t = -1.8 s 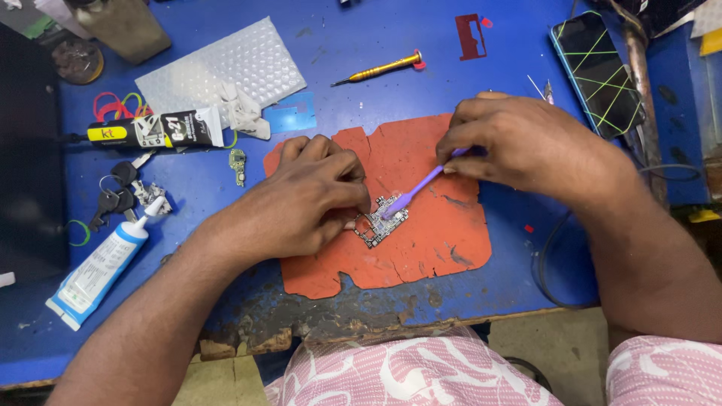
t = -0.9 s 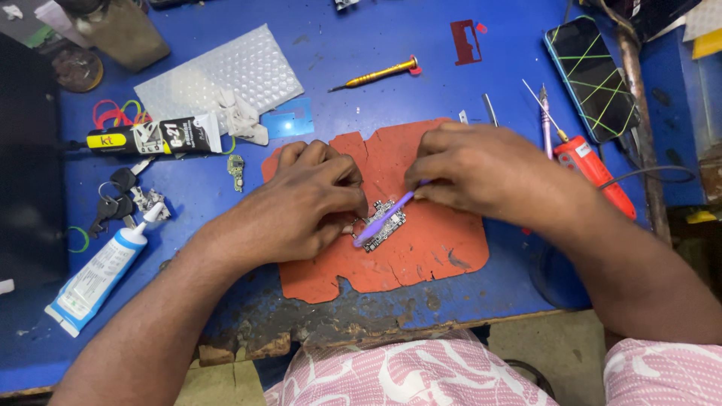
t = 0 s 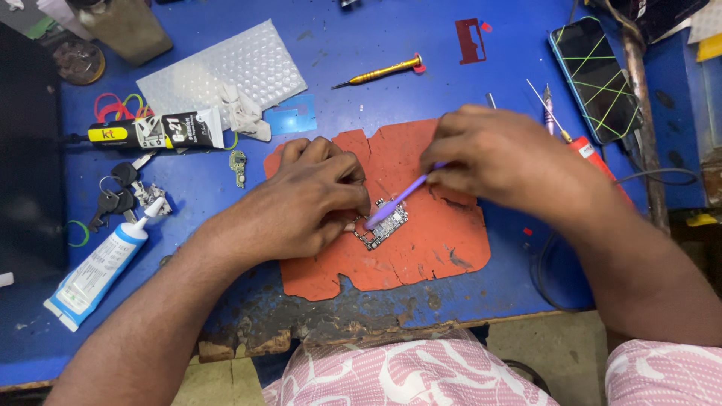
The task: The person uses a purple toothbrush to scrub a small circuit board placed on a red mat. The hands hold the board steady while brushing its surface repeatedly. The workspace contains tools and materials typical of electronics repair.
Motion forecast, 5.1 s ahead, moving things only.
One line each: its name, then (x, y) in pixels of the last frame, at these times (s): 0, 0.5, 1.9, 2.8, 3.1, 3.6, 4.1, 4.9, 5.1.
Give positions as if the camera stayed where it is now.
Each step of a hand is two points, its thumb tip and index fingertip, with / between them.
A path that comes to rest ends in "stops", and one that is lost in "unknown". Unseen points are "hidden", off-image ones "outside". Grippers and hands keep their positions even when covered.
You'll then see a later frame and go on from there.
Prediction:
purple toothbrush: (411, 189) (408, 196) (408, 195) (401, 198) (408, 193) (412, 193) (425, 193) (395, 221) (427, 196)
right hand: (437, 184)/(426, 167) (441, 188)/(429, 173) (436, 189)/(426, 173) (431, 195)/(419, 177) (439, 188)/(427, 171) (440, 187)/(430, 169) (451, 186)/(440, 170) (429, 214)/(416, 197) (457, 184)/(444, 166)

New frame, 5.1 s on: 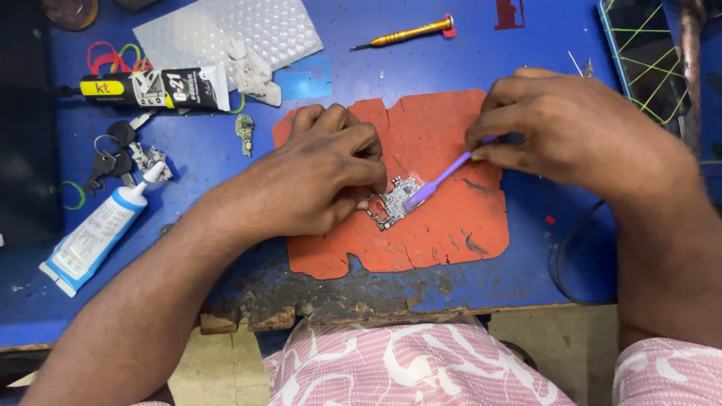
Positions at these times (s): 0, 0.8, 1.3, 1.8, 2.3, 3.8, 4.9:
purple toothbrush: (448, 173) (424, 175) (424, 175) (432, 163) (410, 178) (434, 171) (446, 181)
right hand: (483, 161)/(470, 140) (462, 168)/(450, 148) (465, 169)/(452, 151) (464, 157)/(453, 136) (443, 172)/(436, 155) (475, 163)/(457, 141) (484, 172)/(470, 149)

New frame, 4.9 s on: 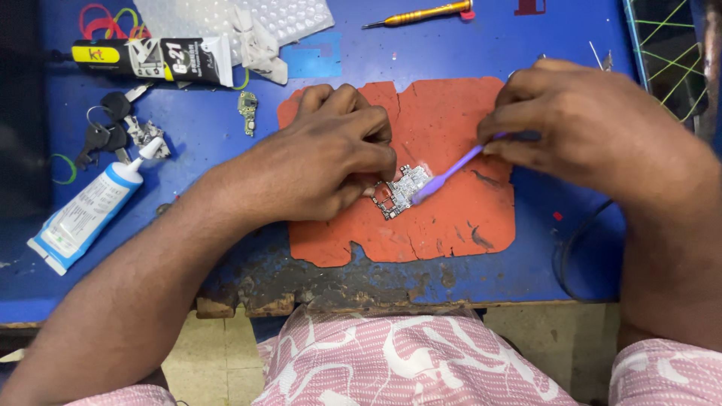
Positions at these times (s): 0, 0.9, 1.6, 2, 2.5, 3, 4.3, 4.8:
purple toothbrush: (456, 167) (417, 169) (424, 162) (432, 160) (443, 160) (431, 176) (426, 168) (441, 159)
right hand: (496, 159)/(483, 134) (461, 163)/(446, 143) (468, 159)/(455, 137) (477, 154)/(461, 132) (481, 153)/(468, 129) (476, 166)/(457, 147) (472, 162)/(456, 143) (477, 154)/(463, 132)

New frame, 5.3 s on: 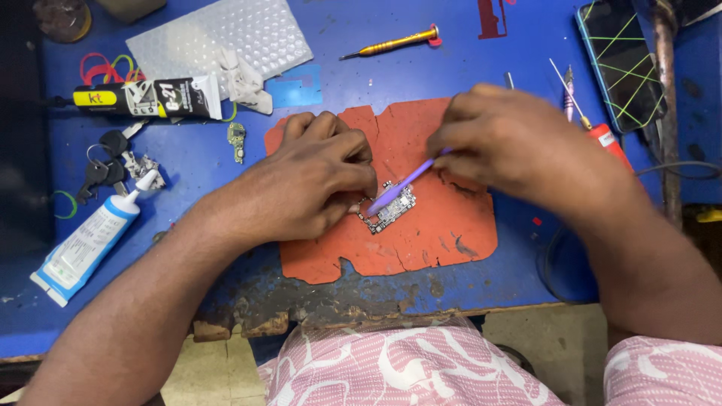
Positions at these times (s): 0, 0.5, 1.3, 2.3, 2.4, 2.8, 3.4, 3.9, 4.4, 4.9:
purple toothbrush: (413, 177) (414, 176) (429, 170) (434, 183) (405, 204) (402, 210) (416, 175) (414, 178) (432, 166) (403, 184)
right hand: (448, 170)/(433, 151) (452, 169)/(438, 149) (468, 164)/(452, 139) (470, 171)/(455, 152) (446, 196)/(432, 179) (452, 201)/(435, 182) (448, 171)/(436, 149) (449, 171)/(437, 155) (466, 158)/(452, 138) (442, 180)/(428, 159)

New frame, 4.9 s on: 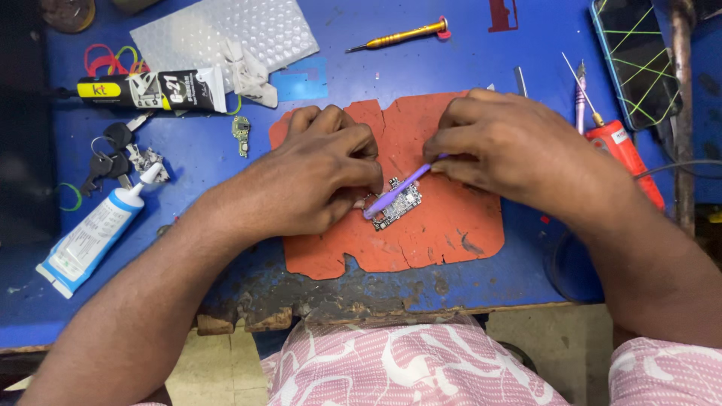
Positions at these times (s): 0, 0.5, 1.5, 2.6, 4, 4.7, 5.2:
purple toothbrush: (410, 180) (440, 157) (422, 170) (427, 171) (412, 191) (411, 205) (459, 161)
right hand: (448, 177)/(435, 155) (474, 148)/(463, 130) (460, 166)/(445, 148) (462, 167)/(451, 149) (451, 182)/(437, 168) (455, 193)/(442, 181) (501, 148)/(486, 122)

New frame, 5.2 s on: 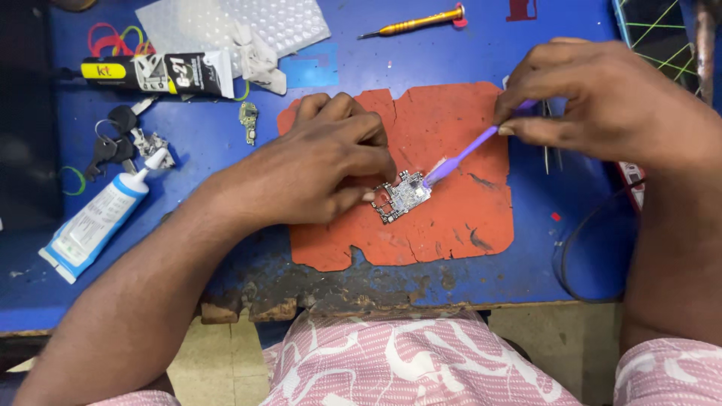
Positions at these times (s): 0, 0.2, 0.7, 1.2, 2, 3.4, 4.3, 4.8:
purple toothbrush: (468, 150) (444, 150) (355, 149) (362, 159) (362, 161) (387, 164) (379, 155) (375, 161)
left hand: (369, 201)/(389, 182) (390, 178)/(412, 122) (379, 151)/(392, 152) (337, 156)/(338, 149) (339, 149)/(346, 157) (375, 157)/(379, 155) (363, 149)/(362, 148) (359, 155)/(360, 157)
right hand: (512, 137)/(497, 110) (468, 150)/(461, 132) (444, 119)/(440, 94) (432, 134)/(437, 115) (428, 133)/(433, 115) (420, 137)/(422, 119) stops

